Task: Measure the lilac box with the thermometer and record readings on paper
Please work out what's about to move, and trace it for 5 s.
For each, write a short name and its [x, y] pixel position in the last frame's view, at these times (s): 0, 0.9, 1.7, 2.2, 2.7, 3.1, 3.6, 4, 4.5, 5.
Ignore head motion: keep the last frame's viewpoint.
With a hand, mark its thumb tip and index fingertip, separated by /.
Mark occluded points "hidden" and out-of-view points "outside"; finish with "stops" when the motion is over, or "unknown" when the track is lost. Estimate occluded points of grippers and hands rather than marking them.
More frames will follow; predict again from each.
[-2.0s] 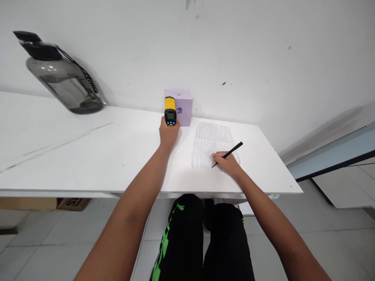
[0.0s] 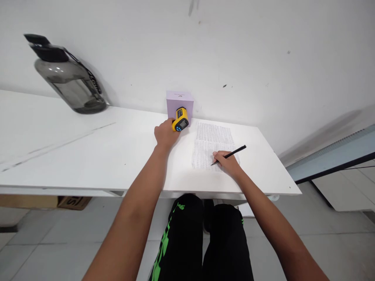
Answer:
yellow and black infrared thermometer: [181, 120] [164, 113] stops
left hand: [180, 128]/[176, 123] [173, 122]/[167, 119] [174, 122]/[168, 119] unknown

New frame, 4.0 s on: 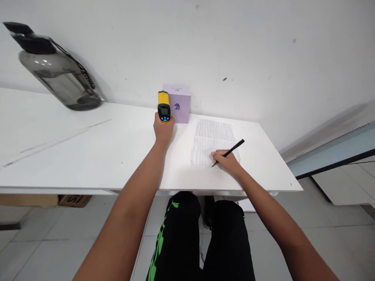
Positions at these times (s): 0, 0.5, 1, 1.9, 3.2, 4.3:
yellow and black infrared thermometer: [164, 107] [164, 107] [164, 108] [164, 108] [168, 109] [178, 117]
black pen: [228, 153] [228, 152] [228, 153] [228, 152] [220, 131] [216, 137]
sheet of paper with handwriting: [214, 143] [214, 143] [214, 143] [214, 143] [217, 168] [217, 179]
right hand: [211, 153]/[216, 164] [212, 152]/[216, 163] [212, 152]/[215, 163] [212, 152]/[214, 161] [206, 123]/[203, 133] [207, 127]/[201, 134]

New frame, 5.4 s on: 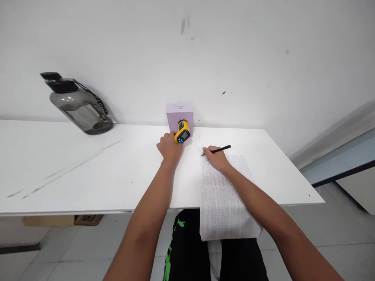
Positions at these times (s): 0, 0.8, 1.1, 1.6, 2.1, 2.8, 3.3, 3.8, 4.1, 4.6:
yellow and black infrared thermometer: [183, 133] [168, 126] [168, 126] [168, 126] [168, 126] [168, 126] [168, 125] [185, 132] [184, 132] [177, 131]
left hand: [179, 139]/[176, 134] [175, 133]/[172, 132] [175, 132]/[173, 132] [176, 132]/[173, 132] [175, 133]/[173, 131] [175, 132]/[173, 132] [176, 133]/[173, 132] [182, 139]/[179, 134] [178, 139]/[177, 134] [170, 138]/[172, 132]

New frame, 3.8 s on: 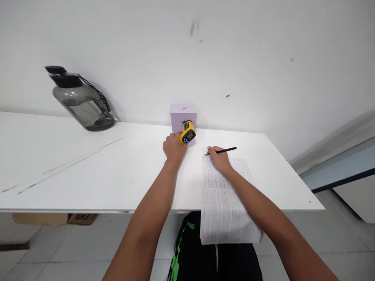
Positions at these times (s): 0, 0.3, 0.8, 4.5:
yellow and black infrared thermometer: [188, 133] [187, 133] [180, 132] [171, 124]
left hand: [184, 140]/[182, 135] [180, 140]/[180, 134] [173, 139]/[175, 132] [179, 132]/[176, 131]

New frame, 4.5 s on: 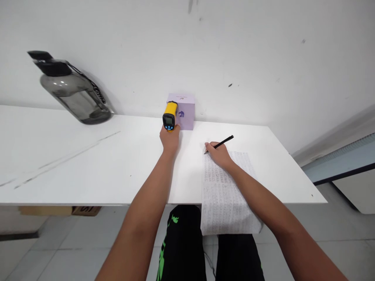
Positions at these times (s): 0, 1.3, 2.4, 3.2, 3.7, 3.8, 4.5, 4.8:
yellow and black infrared thermometer: [170, 116] [170, 117] [180, 125] [180, 121] [180, 122] [180, 121] [166, 111] [173, 113]
left hand: [179, 125]/[175, 124] [178, 125]/[175, 124] [174, 131]/[174, 125] [174, 128]/[175, 121] [175, 128]/[175, 121] [174, 129]/[174, 121] [174, 121]/[170, 117] unknown

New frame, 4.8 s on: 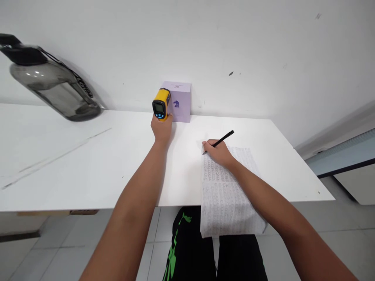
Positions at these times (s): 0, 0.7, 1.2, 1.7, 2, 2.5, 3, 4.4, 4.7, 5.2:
yellow and black infrared thermometer: [167, 106] [185, 109] [169, 105] [171, 105] [172, 105] [168, 104] [177, 113] [175, 112] [164, 104] [165, 104]

